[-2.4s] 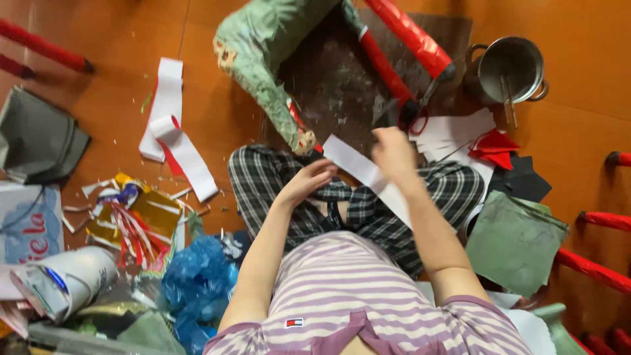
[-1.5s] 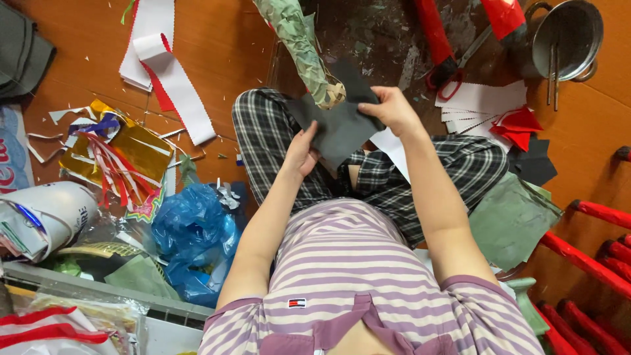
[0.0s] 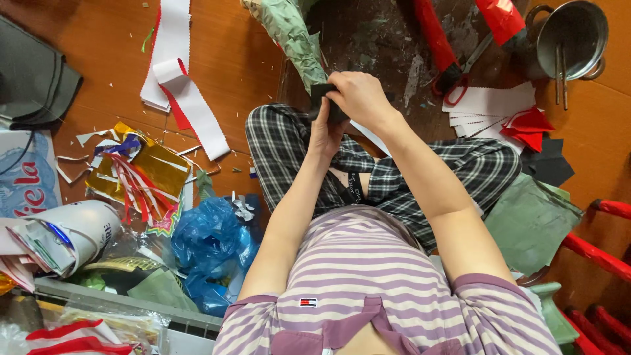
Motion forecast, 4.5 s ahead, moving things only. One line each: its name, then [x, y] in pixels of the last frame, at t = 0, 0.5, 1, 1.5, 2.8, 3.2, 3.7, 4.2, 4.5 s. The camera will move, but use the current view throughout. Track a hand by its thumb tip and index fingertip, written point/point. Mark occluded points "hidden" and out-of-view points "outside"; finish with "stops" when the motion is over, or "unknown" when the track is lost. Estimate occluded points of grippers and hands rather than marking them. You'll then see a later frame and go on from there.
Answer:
green paper horse with red legs: [291, 35] [294, 29] [294, 30] [295, 23] [296, 5] outside outside outside outside
black paper sheet: [327, 103] [336, 107] [345, 104] [338, 102] [326, 113] [318, 121] [321, 116] [321, 112] [330, 101]
glossy red paper strip with white back: hidden hidden hidden hidden [383, 146] [389, 118] [570, 80] [533, 59] [479, 80]
left hand: [325, 98]/[331, 98] [319, 92]/[331, 86] [325, 91]/[331, 86] [329, 87]/[327, 88] [324, 94]/[320, 93] [316, 100]/[312, 103] [315, 95]/[319, 83] [312, 87]/[320, 92] [315, 73]/[329, 78]
right hand: [330, 95]/[331, 86] [326, 88]/[328, 75] [387, 56]/[376, 53] [332, 89]/[350, 70] [377, 137]/[392, 115] [400, 120]/[395, 114] [625, 37]/outside [541, 46]/[547, 36] [463, 105]/[466, 49]

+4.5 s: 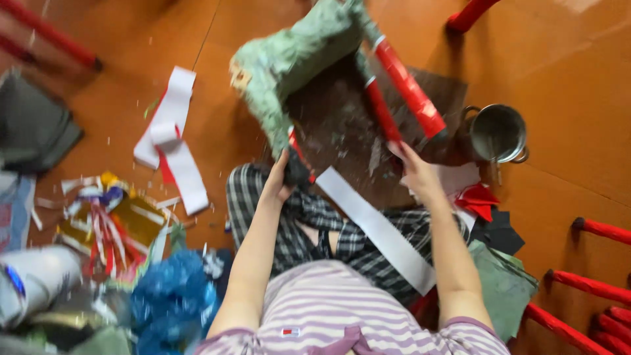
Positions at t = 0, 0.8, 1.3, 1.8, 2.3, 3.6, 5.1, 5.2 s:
green paper horse with red legs: [294, 57] [268, 105] [267, 107] [272, 106] [272, 106] [281, 106] [276, 100] [276, 98]
black paper sheet: [296, 172] [300, 173] [303, 174] [303, 174] [307, 173] [312, 179] stops
glossy red paper strip with white back: [409, 166] [281, 161] [295, 159] [314, 146] [319, 144] [330, 144] [321, 124] [313, 140]
left hand: [285, 149]/[297, 154] [258, 151]/[281, 157] [281, 160]/[282, 164] [288, 165]/[269, 155] [295, 156]/[286, 150] [280, 155]/[298, 151] [294, 153]/[302, 152] [302, 154]/[301, 154]
right hand: [400, 184]/[397, 143] [294, 170]/[278, 162] [330, 153]/[316, 171] [313, 154]/[317, 145] [313, 156]/[323, 145] [286, 156]/[308, 134] [308, 139]/[311, 143] [310, 139]/[315, 145]

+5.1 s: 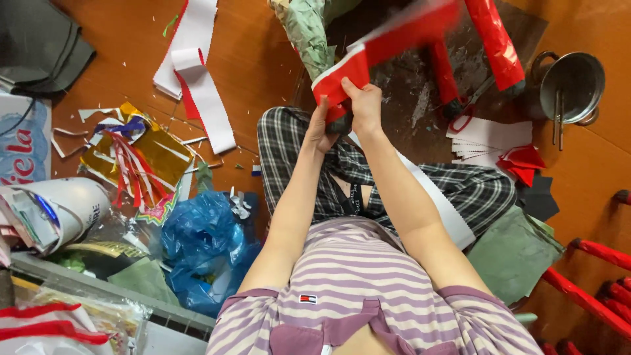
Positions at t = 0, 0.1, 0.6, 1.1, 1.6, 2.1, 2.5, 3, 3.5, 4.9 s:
green paper horse with red legs: [308, 25] [308, 22] [312, 26] [316, 30] [328, 14] [319, 13] [318, 8] [323, 9] [319, 8] [328, 1]
black paper sheet: [338, 125] [340, 126] [339, 132] [340, 136] [341, 138] [330, 143] [335, 137] [332, 140] [330, 140] [331, 146]
glossy red paper strip with white back: [360, 61] [348, 81] [345, 92] [361, 107] [339, 99] [293, 69] [346, 72] [342, 86] [328, 104] [316, 102]
left hand: [325, 95]/[332, 94] [335, 98]/[332, 97] [345, 103]/[335, 101] [349, 109]/[333, 94] [339, 112]/[289, 87] [287, 41]/[248, 13] [312, 72]/[307, 54] [339, 91]/[310, 73] [337, 98]/[315, 77] [273, 19]/[266, 9]
right hand: [343, 79]/[345, 84] [345, 80]/[350, 87] [370, 89]/[367, 104] [319, 79]/[329, 71] [326, 76]/[319, 91] [304, 107]/[320, 68] [339, 77]/[337, 92] [340, 82]/[348, 98] [306, 78]/[316, 82] [301, 98]/[313, 65]

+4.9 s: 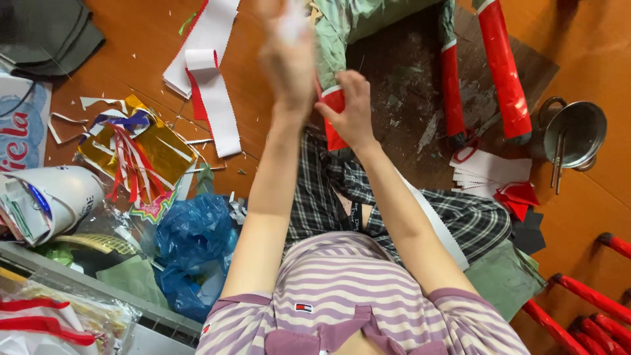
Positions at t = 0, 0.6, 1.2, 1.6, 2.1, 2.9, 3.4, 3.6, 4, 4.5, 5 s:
green paper horse with red legs: [357, 18] [356, 19] [357, 15] [352, 11] outside outside outside outside outside outside outside
glossy red paper strip with white back: [333, 110] [350, 95] [338, 106] [334, 113] [333, 107] [347, 98] [350, 101] stops
left hand: [306, 26]/[300, 16] [343, 90]/[321, 80] [348, 96]/[320, 78] [348, 107]/[333, 80] [297, 64]/[305, 68] [323, 44]/[324, 33] [333, 41]/[320, 24] [328, 34]/[320, 26] [328, 52]/[329, 33] [336, 51]/[329, 40] [334, 32]/[324, 35]
right hand: [318, 105]/[335, 75] [360, 73]/[369, 82] [338, 88]/[347, 75] [324, 64]/[320, 74] [333, 59]/[327, 68] [328, 85]/[334, 69] [330, 87]/[337, 72] [330, 87]/[336, 72] [330, 86]/[335, 73] [330, 86]/[334, 75] [331, 86]/[339, 68]

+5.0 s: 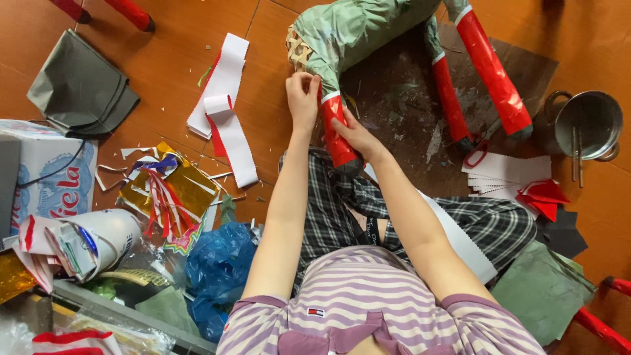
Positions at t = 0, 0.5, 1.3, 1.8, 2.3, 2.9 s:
green paper horse with red legs: [370, 25] outside [292, 8] [303, 57] [286, 93] [274, 97]
black paper sheet: [349, 168] [356, 108] hidden hidden hidden hidden
glossy red paper strip with white back: [337, 130] [345, 56] [340, 100] [341, 111] [310, 120] [270, 113]
long white paper strip: [446, 222] [446, 222] [446, 222] [446, 222] [414, 235] [393, 216]
left hand: [320, 76]/[313, 80] [314, 101]/[315, 71] [281, 125]/[254, 88] [268, 139]/[249, 94] [254, 163]/[271, 161] [365, 196]/[387, 181]
right hand: [325, 120]/[332, 104] [338, 47]/[347, 21] [337, 115]/[347, 75] [329, 149]/[345, 97] [390, 225]/[399, 200] [380, 209]/[387, 190]

